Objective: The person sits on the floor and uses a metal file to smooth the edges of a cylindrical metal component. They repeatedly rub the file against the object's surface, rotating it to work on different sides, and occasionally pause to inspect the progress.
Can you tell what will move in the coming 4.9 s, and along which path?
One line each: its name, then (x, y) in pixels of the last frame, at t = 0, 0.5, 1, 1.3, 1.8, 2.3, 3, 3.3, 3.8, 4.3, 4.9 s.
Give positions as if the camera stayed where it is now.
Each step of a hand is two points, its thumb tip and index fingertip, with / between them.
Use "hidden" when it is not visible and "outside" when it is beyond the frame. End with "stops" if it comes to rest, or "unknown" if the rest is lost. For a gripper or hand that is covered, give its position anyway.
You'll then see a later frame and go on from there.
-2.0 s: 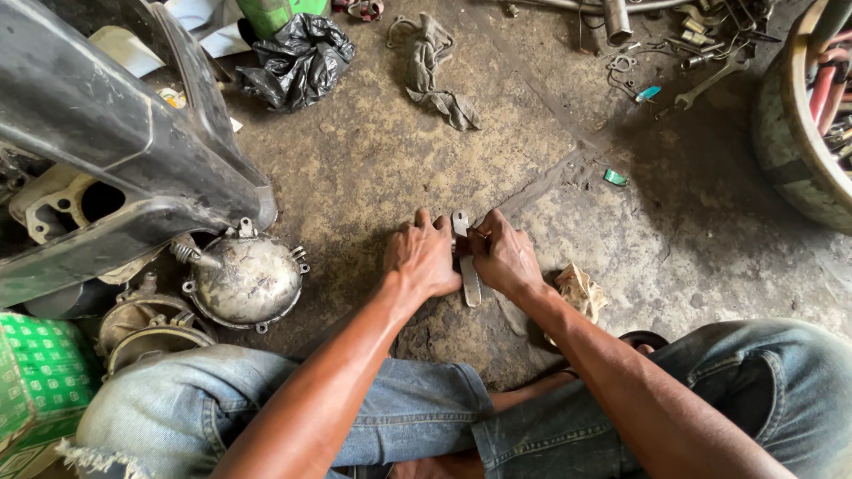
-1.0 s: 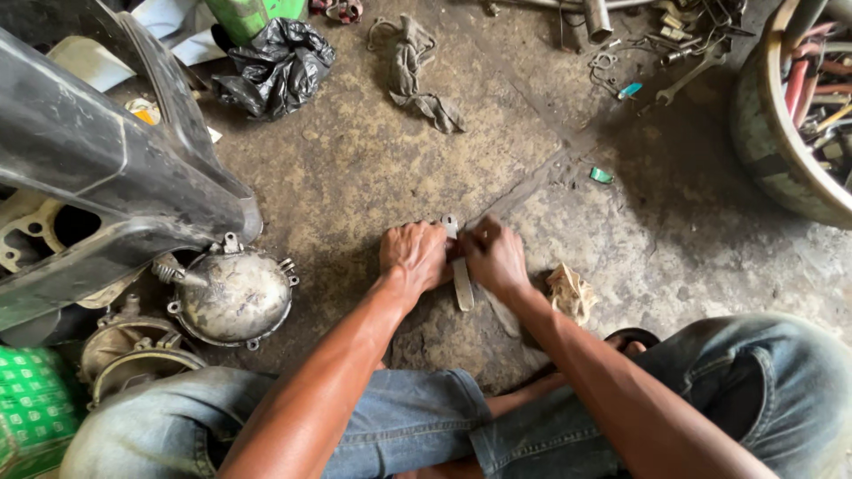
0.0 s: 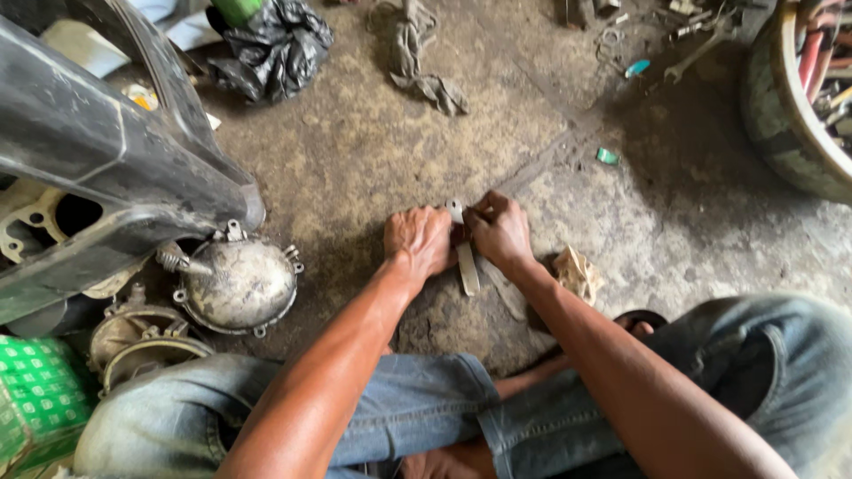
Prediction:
left hand: (443, 239)/(436, 239) (434, 223)/(431, 237) (433, 237)/(434, 238) (435, 233)/(433, 235) (432, 232)/(429, 242) (430, 228)/(430, 234) (432, 236)/(432, 241) (431, 232)/(431, 232) (429, 232)/(432, 232) (427, 246)/(441, 226) (423, 257)/(445, 224)
right hand: (470, 213)/(476, 215) (474, 221)/(477, 223) (472, 217)/(480, 217) (471, 218)/(479, 216) (478, 213)/(479, 215) (470, 225)/(472, 225) (476, 214)/(478, 219) (477, 218)/(481, 221) (480, 225)/(477, 221) (481, 227)/(475, 221) (493, 217)/(482, 216)

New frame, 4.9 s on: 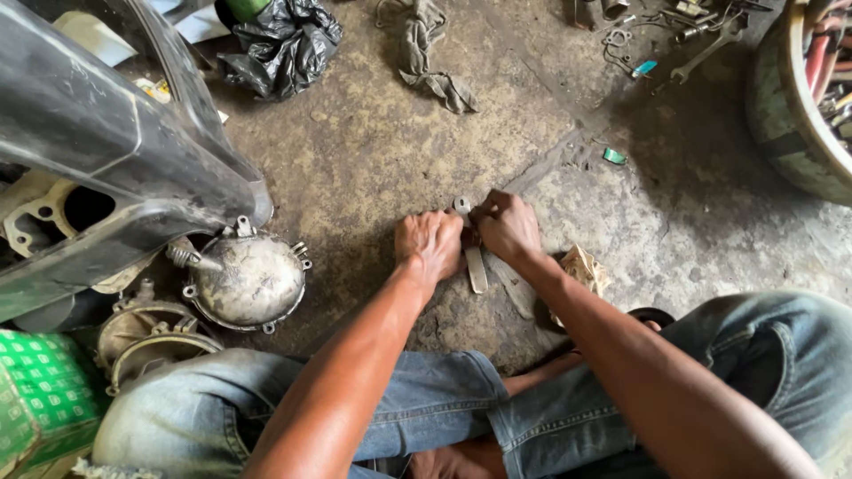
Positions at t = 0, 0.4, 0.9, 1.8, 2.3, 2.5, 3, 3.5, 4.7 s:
cylindrical metal motor armature: (467, 237) (451, 244) (460, 256) (471, 252) (473, 249) (473, 246) (475, 239) (457, 237) (461, 236)
small thin metal file blade: hidden hidden (474, 206) hidden hidden hidden (475, 188) hidden hidden
left hand: (423, 255)/(444, 222) (423, 247)/(428, 236) (488, 246)/(477, 234) (440, 215)/(470, 222) (437, 207)/(469, 217) (438, 206)/(467, 216) (436, 200)/(473, 207) (441, 200)/(452, 213) (454, 209)/(479, 210)
right hand: (492, 215)/(481, 214) (518, 204)/(517, 203) (486, 207)/(481, 195) (471, 208)/(464, 209) (472, 199)/(461, 205) (482, 204)/(465, 203) (493, 164)/(486, 158) (470, 205)/(476, 232) (482, 207)/(485, 232)

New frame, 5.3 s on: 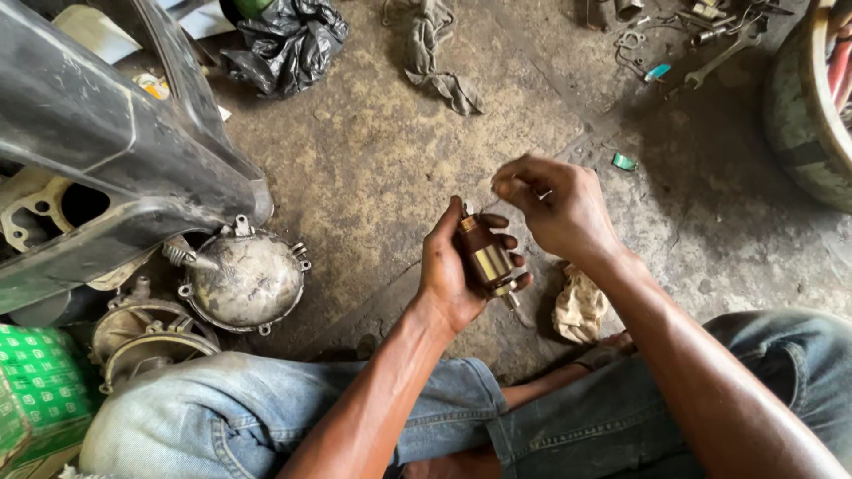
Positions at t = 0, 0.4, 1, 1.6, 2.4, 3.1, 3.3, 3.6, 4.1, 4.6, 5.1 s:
cylindrical metal motor armature: (487, 254) (491, 258) (492, 262) (496, 257) (492, 265) (496, 262) (495, 255) (492, 254) (480, 263) (485, 265) (486, 272)
left hand: (451, 198)/(505, 223) (455, 202)/(497, 220) (460, 195)/(489, 222) (457, 200)/(490, 222) (460, 201)/(489, 221) (460, 204)/(496, 213) (458, 202)/(493, 214) (456, 202)/(493, 226) (456, 216)/(491, 223) (459, 216)/(492, 223) (458, 209)/(493, 221)
right hand: (500, 188)/(500, 182) (493, 211)/(478, 215) (486, 226)/(477, 227) (497, 202)/(482, 210) (481, 221)/(476, 231) (488, 213)/(478, 222) (503, 206)/(489, 215) (528, 181)/(514, 186) (487, 218)/(471, 218) (501, 208)/(478, 220) (488, 224)/(471, 242)

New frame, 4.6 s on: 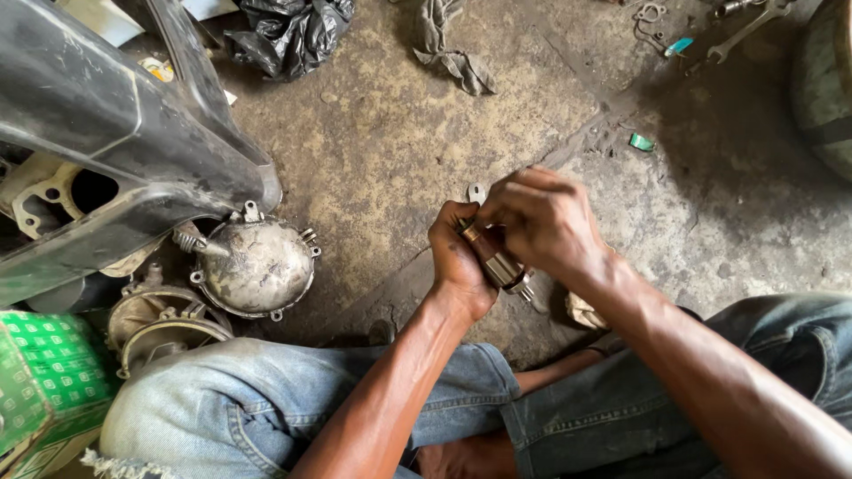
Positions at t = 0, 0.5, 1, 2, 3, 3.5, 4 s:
cylindrical metal motor armature: (494, 258) (496, 266) (493, 272) (494, 258) (496, 255) (473, 230) (475, 232)
left hand: (468, 208)/(501, 215) (467, 201)/(503, 213) (470, 207)/(498, 216) (468, 206)/(496, 214) (475, 196)/(529, 201) (461, 204)/(494, 213) (463, 209)/(488, 219)
right hand: (511, 200)/(487, 212) (498, 216)/(480, 235) (496, 233)/(478, 247) (504, 219)/(485, 219) (536, 171)/(528, 159) (494, 224)/(488, 245) (500, 203)/(498, 232)

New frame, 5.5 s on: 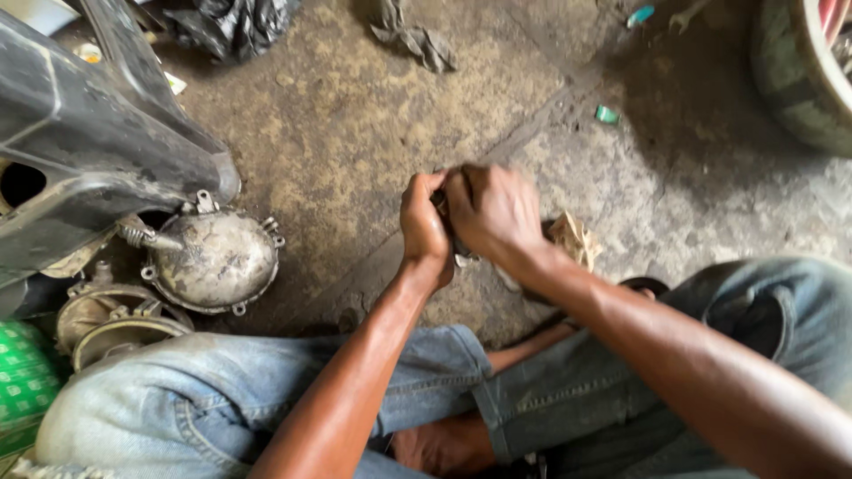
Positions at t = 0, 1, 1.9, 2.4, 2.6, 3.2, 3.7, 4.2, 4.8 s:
cylindrical metal motor armature: (445, 213) (442, 213) (452, 219) (468, 239) (465, 241) (455, 244) (456, 238) stops
left hand: (430, 177)/(455, 183) (427, 186)/(458, 179) (437, 186)/(468, 184) (435, 176)/(458, 183) (451, 181)/(494, 190) (434, 176)/(451, 195) (427, 181)/(457, 189) (430, 180)/(444, 191) (427, 183)/(442, 182)
right hand: (457, 172)/(465, 199) (452, 183)/(458, 198) (467, 174)/(469, 211) (456, 159)/(477, 168) (494, 132)/(495, 160) (446, 200)/(439, 200) (459, 184)/(440, 183) (463, 178)/(445, 177) (456, 179)/(438, 182)

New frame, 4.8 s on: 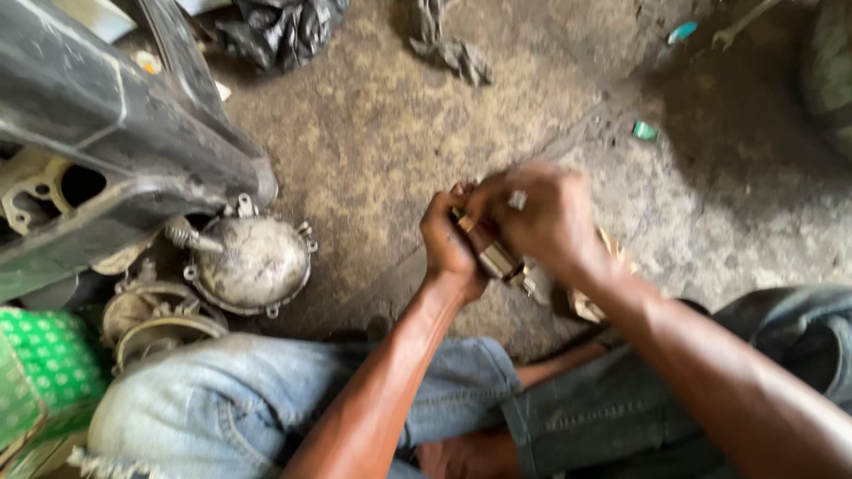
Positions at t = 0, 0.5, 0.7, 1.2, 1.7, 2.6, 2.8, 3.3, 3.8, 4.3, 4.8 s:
cylindrical metal motor armature: (491, 249) (485, 257) (504, 260) (486, 260) (459, 207) (451, 202) (452, 198) (458, 202) (467, 208) (443, 203) (445, 205)
small thin metal file blade: hidden hidden hidden (495, 191) hidden hidden hidden hidden hidden (487, 212) (474, 219)
left hand: (461, 197)/(475, 197) (477, 197)/(494, 203) (475, 195)/(489, 208) (456, 155)/(531, 206) (398, 132)/(490, 159) (458, 181)/(457, 174) (463, 179)/(463, 177) (471, 187)/(474, 181) (476, 191)/(477, 185) (444, 169)/(458, 179) (454, 180)/(454, 186)
right hand: (493, 196)/(475, 198) (493, 212)/(472, 225) (500, 199)/(482, 206) (515, 187)/(506, 182) (512, 182)/(507, 182) (501, 197)/(502, 221) (497, 190)/(502, 212) (505, 180)/(502, 209) (518, 161)/(521, 195) (505, 193)/(497, 197) (501, 201)/(478, 196)

